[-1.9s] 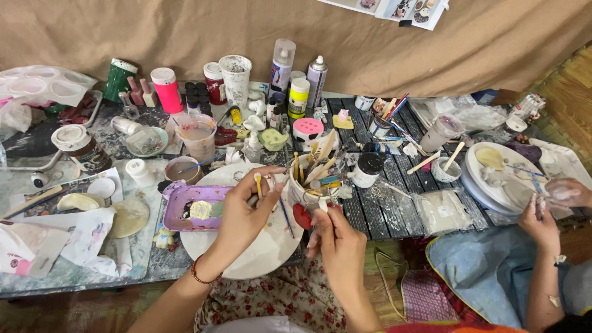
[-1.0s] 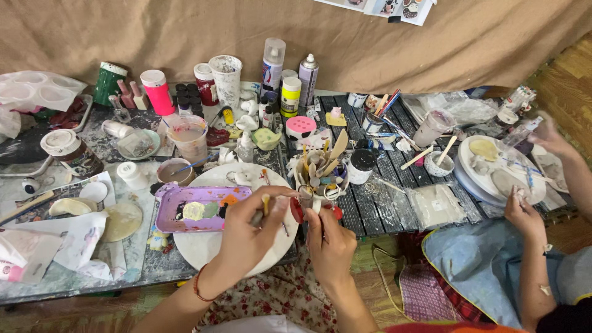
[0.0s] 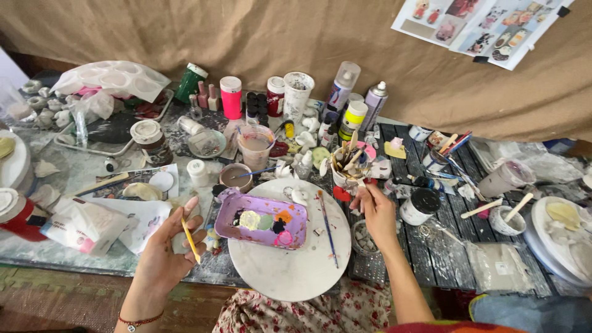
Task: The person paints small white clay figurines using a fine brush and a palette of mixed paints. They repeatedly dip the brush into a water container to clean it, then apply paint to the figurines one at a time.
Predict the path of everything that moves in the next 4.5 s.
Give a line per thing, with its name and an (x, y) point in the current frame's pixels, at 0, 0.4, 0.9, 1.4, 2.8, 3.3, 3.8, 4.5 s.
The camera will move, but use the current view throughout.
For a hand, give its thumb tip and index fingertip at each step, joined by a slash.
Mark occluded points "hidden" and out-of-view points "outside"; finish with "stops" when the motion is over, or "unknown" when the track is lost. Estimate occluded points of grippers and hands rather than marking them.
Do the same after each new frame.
white mug of sculpting tools with red decoration: (349, 177) (334, 162) (210, 118) (66, 144) (84, 172) (77, 169) stops
yellow sculpting tool: (191, 240) (180, 248) (168, 254) (155, 259) (151, 252) (156, 254) (158, 256) (166, 262)
small black bottle with white cap: (110, 165) (110, 165) (110, 165) hidden hidden hidden hidden (213, 167)
left hand: (176, 210)/(199, 201) (168, 220)/(186, 212) (152, 226)/(166, 224) (132, 234)/(151, 232) (132, 227)/(149, 226) (138, 230)/(154, 229) (141, 233)/(156, 231) (151, 238)/(169, 229)
right hand: (361, 188)/(356, 196) (354, 174)/(348, 181) (248, 124)/(249, 141) (96, 144)/(104, 159) (124, 177)/(129, 164) (130, 173)/(134, 169) (127, 177)/(128, 174) (226, 161)/(230, 149)

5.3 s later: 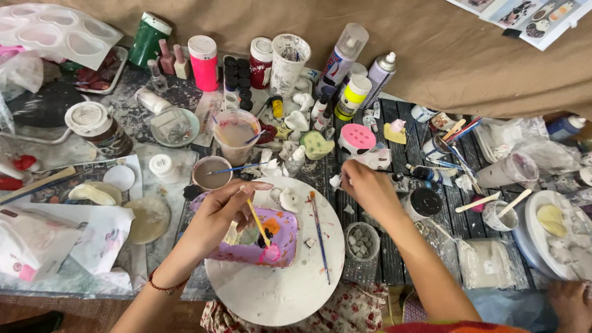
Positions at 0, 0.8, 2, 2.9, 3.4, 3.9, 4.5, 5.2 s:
yellow sculpting tool: (257, 220) (177, 196) (211, 147) (212, 140) (262, 177) (318, 217) (376, 269) (391, 286)
small gray clay disc: hidden hidden hidden hidden hidden hidden (339, 268) (323, 309)
small black bottle with white cap: (337, 181) (316, 180) hidden hidden (316, 184) stops
left hand: (246, 191)/(267, 190) (188, 198)/(185, 199) (221, 150)/(211, 151) (220, 142)/(211, 141) (213, 144)/(211, 139) (318, 219)/(327, 198) (337, 286)/(353, 251) (320, 326)/(346, 288)
right hand: (345, 180)/(351, 173) (321, 176)/(321, 170) (256, 148)/(266, 132) (261, 153)/(268, 129) (311, 171)/(316, 154) (320, 246)/(327, 233) (398, 284)/(391, 283) (415, 298)/(407, 289)

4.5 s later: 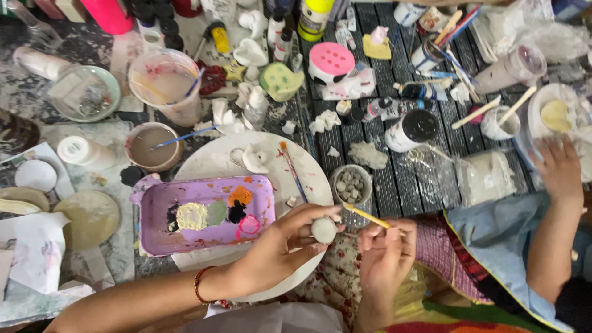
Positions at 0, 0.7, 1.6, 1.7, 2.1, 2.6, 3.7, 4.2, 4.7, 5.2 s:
yellow sculpting tool: (367, 216) (387, 235) (175, 45) (179, 82) (368, 252) (353, 259) (350, 263) stops
small gray clay disc: (324, 229) (314, 274) (287, 259) (292, 258) (301, 252) (304, 257) (304, 251) (304, 254) stops
left hand: (325, 249)/(338, 206) (312, 291)/(335, 247) (282, 275)/(306, 251) (287, 272)/(313, 251) (304, 268)/(322, 238) (307, 269)/(320, 228) (300, 263)/(316, 234) (304, 266)/(318, 237) (302, 265)/(315, 241) (302, 265)/(313, 241)
right hand: (393, 229)/(386, 228) (414, 244)/(405, 236) (156, 87)/(155, 80) (178, 84)/(179, 74) (372, 243)/(383, 246) (375, 264)/(357, 263) (347, 260)/(350, 257) (339, 263)/(348, 260) stops

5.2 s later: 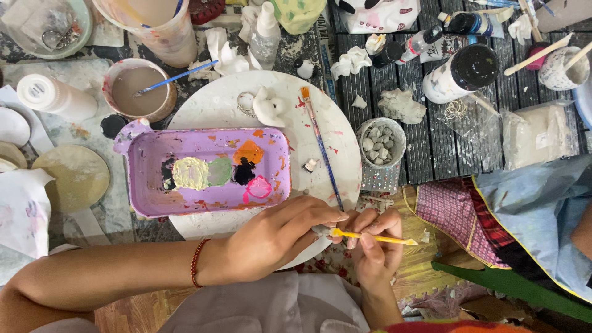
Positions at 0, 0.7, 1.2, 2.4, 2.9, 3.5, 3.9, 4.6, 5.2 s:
yellow sculpting tool: (373, 237) (373, 238) (374, 238) (377, 188) (335, 155) stops
small gray clay disc: (322, 229) (322, 231) (322, 231) (325, 231) (315, 216) (308, 218) (313, 237) (317, 228) (320, 224)
left hand: (318, 238)/(335, 213) (318, 241)/(337, 217) (317, 241)/(336, 217) (321, 243)/(338, 219) (317, 233)/(345, 203) (311, 233)/(337, 207) (300, 247)/(327, 227) (316, 249)/(324, 216) (325, 248)/(332, 213)
right hand: (364, 235)/(372, 231) (364, 233)/(371, 232) (367, 235)/(372, 232) (364, 185)/(369, 173) (341, 186)/(344, 158) (343, 193)/(347, 173) (361, 158)/(365, 142) (394, 151)/(401, 145) (411, 102)/(418, 94)

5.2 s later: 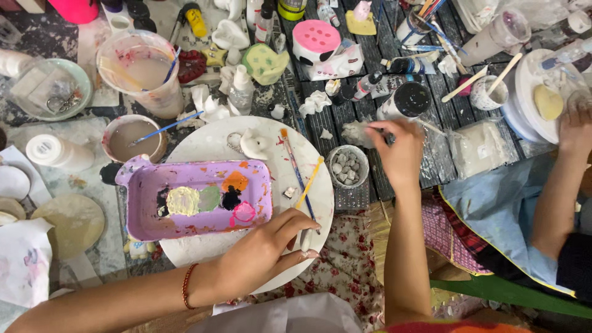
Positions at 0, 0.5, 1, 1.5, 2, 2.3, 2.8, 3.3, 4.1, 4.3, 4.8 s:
small gray clay disc: (305, 240) (308, 239) (327, 225) (396, 193) (411, 187) (388, 204) (380, 199) (390, 197) (392, 192) (388, 188) (387, 188)
left hand: (312, 260)/(314, 229) (314, 256)/(318, 227) (332, 247)/(337, 216) (400, 213)/(405, 183) (416, 208)/(421, 181) (392, 221)/(399, 199) (389, 215)/(391, 194) (399, 215)/(400, 187) (399, 209)/(408, 181) (395, 204)/(404, 176) (394, 203)/(403, 177)
right hand: (368, 132)/(372, 126) (358, 128)/(363, 125) (357, 130)/(363, 127) (363, 133)/(365, 132) (394, 125)/(393, 120) (403, 146)/(400, 138) (403, 162)/(399, 158) (401, 175)/(397, 169) (408, 182)/(405, 182) (404, 188)/(404, 185) (398, 187)/(409, 179)

